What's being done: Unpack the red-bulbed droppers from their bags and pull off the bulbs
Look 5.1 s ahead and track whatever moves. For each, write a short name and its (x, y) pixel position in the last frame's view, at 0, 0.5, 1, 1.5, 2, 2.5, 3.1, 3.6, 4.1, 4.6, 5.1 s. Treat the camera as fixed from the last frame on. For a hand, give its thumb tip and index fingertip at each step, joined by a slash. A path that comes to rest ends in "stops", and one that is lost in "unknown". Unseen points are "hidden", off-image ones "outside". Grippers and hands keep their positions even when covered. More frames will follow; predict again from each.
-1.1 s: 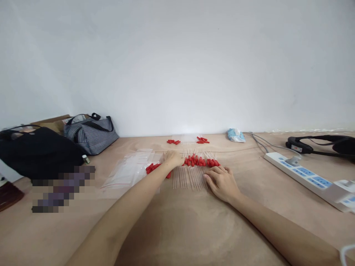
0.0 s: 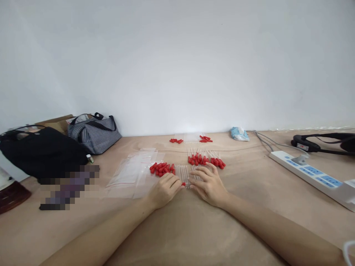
red dropper bulb: (183, 184) (185, 188) (185, 191) (165, 160) hidden hidden hidden hidden hidden hidden hidden
clear glass dropper tube: (189, 184) (191, 188) (192, 190) (209, 167) (211, 175) hidden hidden hidden hidden hidden hidden
red dropper bulb: hidden hidden hidden hidden hidden hidden (179, 186) (184, 186) (187, 192) (176, 186) (152, 157)
clear glass dropper tube: hidden hidden hidden hidden hidden hidden (190, 183) (192, 186) (193, 192) (200, 183) (203, 171)
left hand: (183, 185)/(180, 187) (186, 189)/(187, 190) (184, 191)/(184, 193) (165, 162)/(168, 159) (180, 160)/(175, 163) (207, 155)/(203, 162) (178, 188)/(175, 188) (188, 192)/(188, 183) (186, 192)/(186, 193) (177, 188)/(180, 189) (152, 160)/(151, 154)
right hand: (192, 186)/(188, 182) (195, 187)/(192, 187) (199, 187)/(197, 188) (216, 173)/(210, 172) (216, 173)/(213, 174) (217, 169)/(214, 170) (197, 188)/(193, 178) (193, 188)/(189, 185) (195, 190)/(193, 189) (203, 184)/(200, 184) (204, 171)/(200, 171)

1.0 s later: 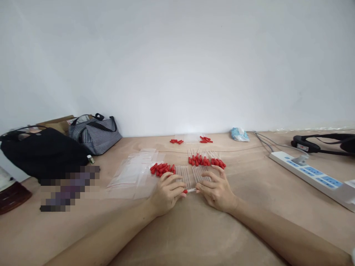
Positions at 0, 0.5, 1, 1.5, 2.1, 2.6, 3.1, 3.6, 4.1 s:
red dropper bulb: (185, 191) (166, 161) hidden hidden hidden hidden hidden hidden hidden
clear glass dropper tube: (192, 191) (209, 168) (212, 175) hidden hidden hidden hidden hidden hidden
red dropper bulb: hidden hidden hidden hidden (179, 187) (184, 187) (187, 192) (176, 187) (152, 157)
clear glass dropper tube: hidden hidden hidden hidden (191, 184) (192, 187) (193, 192) (200, 183) (203, 172)
left hand: (185, 192)/(184, 193) (165, 163)/(168, 159) (180, 160)/(175, 163) (207, 156)/(203, 163) (178, 188)/(176, 188) (188, 193)/(189, 183) (186, 192)/(187, 194) (177, 188)/(180, 190) (152, 161)/(151, 155)
right hand: (199, 187)/(198, 188) (216, 174)/(211, 172) (216, 173)/(214, 174) (217, 170)/(214, 171) (197, 189)/(193, 179) (193, 189)/(190, 186) (195, 191)/(193, 190) (204, 184)/(201, 185) (204, 172)/(200, 171)

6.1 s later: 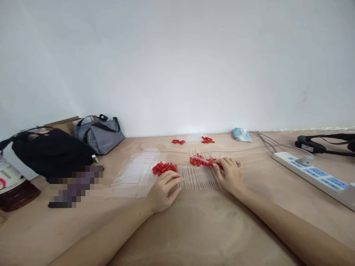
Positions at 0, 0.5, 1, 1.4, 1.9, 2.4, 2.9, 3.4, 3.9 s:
red dropper bulb: (211, 163) (196, 182) (195, 186) (195, 189) (205, 178) (218, 172) stops
clear glass dropper tube: (201, 160) (189, 184) (189, 187) (189, 189) (177, 176) (185, 169) hidden hidden hidden
red dropper bulb: hidden hidden hidden hidden hidden hidden hidden (222, 164) (206, 170)
clear glass dropper tube: hidden hidden hidden hidden hidden hidden hidden (215, 157) (193, 167)
left hand: (179, 187)/(185, 181) (189, 186)/(190, 183) (186, 185)/(185, 188) (188, 186)/(185, 190) (172, 179)/(177, 176) (182, 172)/(187, 171) (190, 184)/(192, 176) (184, 184)/(187, 180) (181, 180)/(185, 168)
right hand: (215, 165)/(214, 166) (200, 181)/(196, 181) (197, 186)/(196, 186) (201, 189)/(197, 190) (210, 180)/(205, 177) (221, 175)/(220, 176) (220, 169)/(218, 169) (217, 163)/(218, 162) (210, 173)/(206, 169)

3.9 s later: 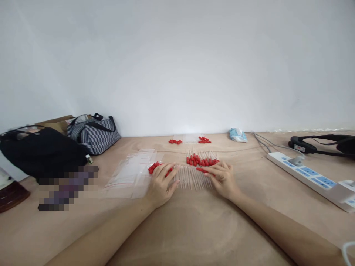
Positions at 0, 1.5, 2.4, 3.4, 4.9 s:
red dropper bulb: (202, 171) (194, 189) (214, 172) stops
clear glass dropper tube: (189, 167) (188, 189) (178, 171) hidden hidden
red dropper bulb: hidden hidden hidden (219, 158) (193, 188)
clear glass dropper tube: hidden hidden hidden (213, 153) (187, 189)
left hand: (177, 180)/(181, 169) (184, 189)/(187, 189) (175, 175)/(181, 173) (179, 186)/(182, 182) (182, 187)/(183, 191)
right hand: (206, 173)/(202, 169) (198, 190)/(194, 190) (217, 173)/(216, 175) (220, 160)/(220, 160) (200, 189)/(197, 190)

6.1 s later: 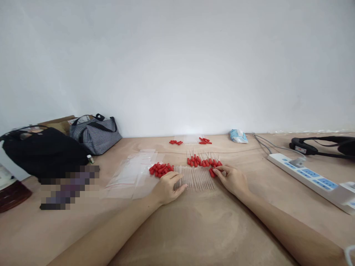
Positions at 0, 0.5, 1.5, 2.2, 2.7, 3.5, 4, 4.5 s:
red dropper bulb: hidden (222, 166) (202, 173) (193, 186) (207, 178) (223, 171) stops
clear glass dropper tube: hidden (219, 157) (190, 170) (188, 187) (177, 179) (188, 171) hidden hidden
left hand: (185, 184)/(186, 177) (184, 190)/(184, 181) (181, 181)/(184, 170) (187, 187)/(188, 185) (176, 182)/(175, 184) (185, 178)/(193, 172) (191, 190)/(192, 176) (187, 192)/(188, 175)
right hand: (216, 171)/(215, 171) (225, 161)/(224, 165) (208, 176)/(204, 173) (195, 187)/(193, 185) (207, 180)/(206, 182) (217, 171)/(218, 173) (224, 161)/(224, 164) (221, 159)/(223, 167)

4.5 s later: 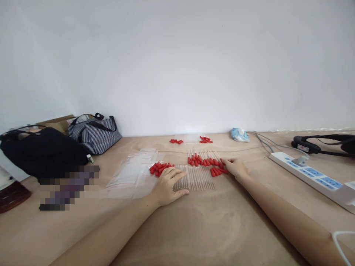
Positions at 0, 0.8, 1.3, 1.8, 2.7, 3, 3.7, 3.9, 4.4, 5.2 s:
red dropper bulb: (224, 163) (198, 183) (196, 185) (202, 181) (221, 167) (222, 168) hidden hidden hidden hidden
clear glass dropper tube: (219, 156) (189, 183) (189, 186) (186, 182) (195, 171) hidden hidden hidden hidden hidden
glass dropper with red bulb: hidden hidden hidden hidden hidden hidden (223, 156) (204, 163) (190, 185) (192, 188)
left hand: (188, 192)/(188, 174) (187, 183)/(187, 182) (186, 184)/(189, 184) (180, 180)/(183, 180) (191, 178)/(198, 174) (203, 193)/(201, 179) (181, 186)/(184, 179) (179, 183)/(182, 171) (185, 186)/(188, 185) (181, 188)/(185, 189)
right hand: (222, 158)/(223, 166) (196, 185)/(196, 180) (197, 186)/(196, 184) (207, 180)/(204, 183) (218, 167)/(220, 170) (222, 162)/(223, 166) (224, 157)/(225, 164) (211, 164)/(211, 168) (194, 186)/(193, 182) (203, 186)/(201, 188)

